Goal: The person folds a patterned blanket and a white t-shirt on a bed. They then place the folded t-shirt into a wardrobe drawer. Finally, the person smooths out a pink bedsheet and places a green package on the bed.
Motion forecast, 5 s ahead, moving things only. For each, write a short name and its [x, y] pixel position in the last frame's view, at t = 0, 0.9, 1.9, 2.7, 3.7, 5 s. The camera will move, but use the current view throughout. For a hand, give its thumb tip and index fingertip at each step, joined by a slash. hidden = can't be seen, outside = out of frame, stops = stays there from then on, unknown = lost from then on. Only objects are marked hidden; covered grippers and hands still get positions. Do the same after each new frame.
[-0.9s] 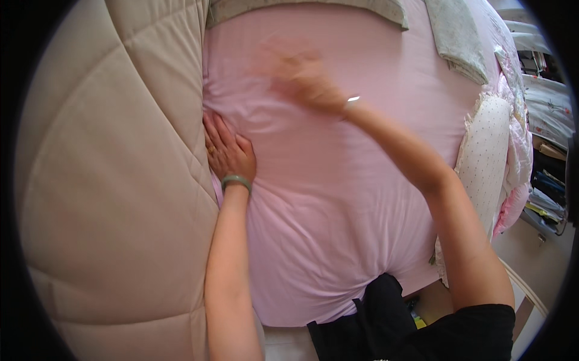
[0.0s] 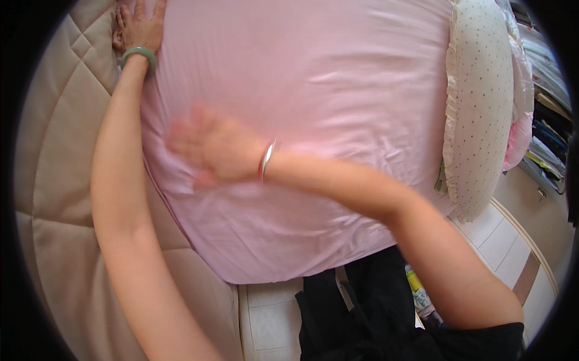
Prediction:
pink bedsheet: [303, 117] [297, 169] [295, 163] [285, 176] [327, 109] [449, 117]
left hand: [161, 1]/outside [210, 228]/[187, 217] [219, 269]/[222, 261] [211, 252]/[216, 245] [372, 277]/[370, 268] [476, 181]/[482, 169]
right hand: [197, 182]/[172, 149] [277, 278]/[261, 274] [293, 279]/[280, 280] [338, 190]/[323, 176] [401, 257]/[396, 254] [486, 161]/[491, 155]

